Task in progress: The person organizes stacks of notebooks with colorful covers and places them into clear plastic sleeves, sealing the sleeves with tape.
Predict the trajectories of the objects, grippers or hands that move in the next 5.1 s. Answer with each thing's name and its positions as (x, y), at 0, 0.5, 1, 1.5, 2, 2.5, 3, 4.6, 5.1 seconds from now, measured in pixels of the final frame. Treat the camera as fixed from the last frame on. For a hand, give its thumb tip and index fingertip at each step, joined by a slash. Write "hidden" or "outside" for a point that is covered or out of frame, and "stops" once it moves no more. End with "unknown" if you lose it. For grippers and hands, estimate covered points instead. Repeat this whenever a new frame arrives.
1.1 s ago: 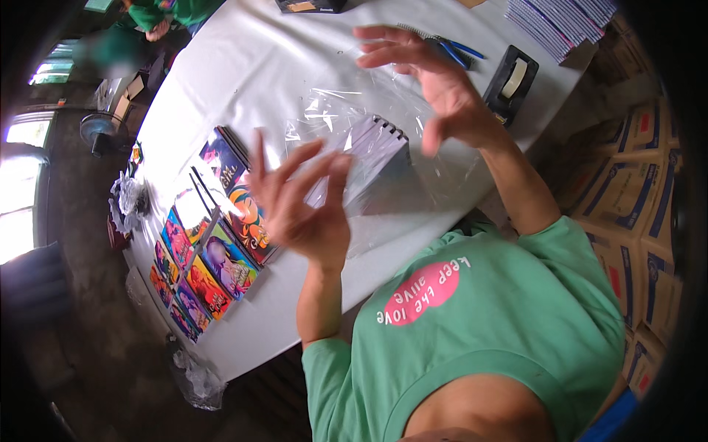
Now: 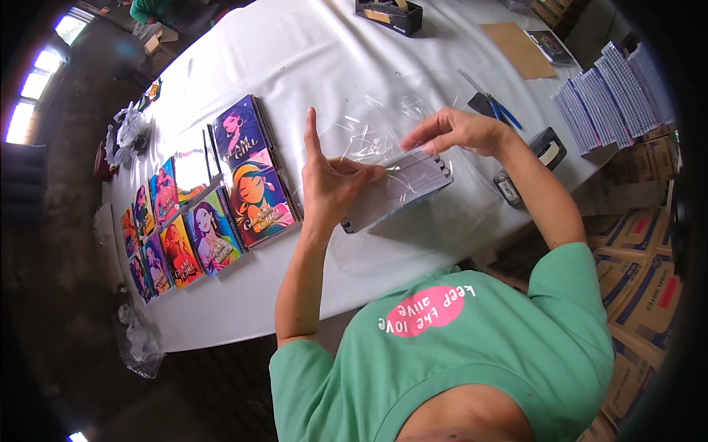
stack of spiral notebooks: (396, 193) (399, 190) (391, 196) (402, 182) (405, 180) (399, 181) (408, 182) (393, 175) (405, 181)
clear plastic wrapping sheet: (378, 155) (388, 149) (385, 170) (393, 167) (401, 165) (394, 167) (405, 170) (388, 165) (402, 172)
piece of clear tape: hidden hidden hidden hidden hidden (496, 200) hidden outside hidden
left hand: (380, 172)/(309, 118) (377, 168)/(311, 106) (371, 188)/(366, 160) (387, 212)/(405, 206) (391, 210)/(410, 204) (394, 208)/(403, 203) (393, 206)/(395, 198) (388, 203)/(386, 196) (388, 200)/(384, 194)
right hand: (421, 155)/(405, 148) (397, 141)/(375, 91) (398, 170)/(395, 165) (511, 189)/(513, 175) (535, 174)/(524, 170) (484, 211)/(487, 210) (375, 416)/(387, 398) outside outside

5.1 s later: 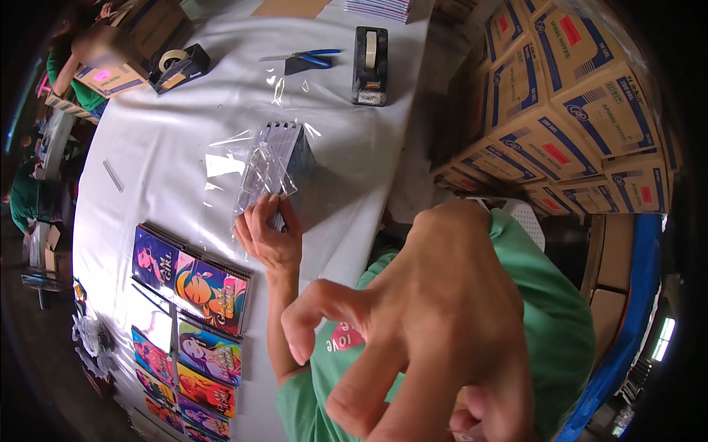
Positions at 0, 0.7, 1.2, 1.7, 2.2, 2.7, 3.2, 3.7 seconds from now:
stack of spiral notebooks: (273, 171) (274, 170) (271, 176) (269, 175) (277, 175) (256, 196) outside outside
clear plastic wrapping sheet: (265, 168) (266, 166) (262, 176) (261, 173) (270, 170) (249, 188) outside outside
left hand: (279, 198)/(267, 196) (280, 201)/(274, 201) (289, 200)/(277, 200) (286, 199)/(278, 185) (292, 222)/(273, 177) (205, 228)/(200, 220) (278, 204)/(246, 201) (318, 172)/(282, 171)
right hand: (452, 419)/(421, 431) (471, 398)/(445, 424) (295, 196)/(296, 216) (293, 183)/(308, 208) (289, 194)/(299, 202) (292, 219)/(223, 198) (396, 14)/outside outside

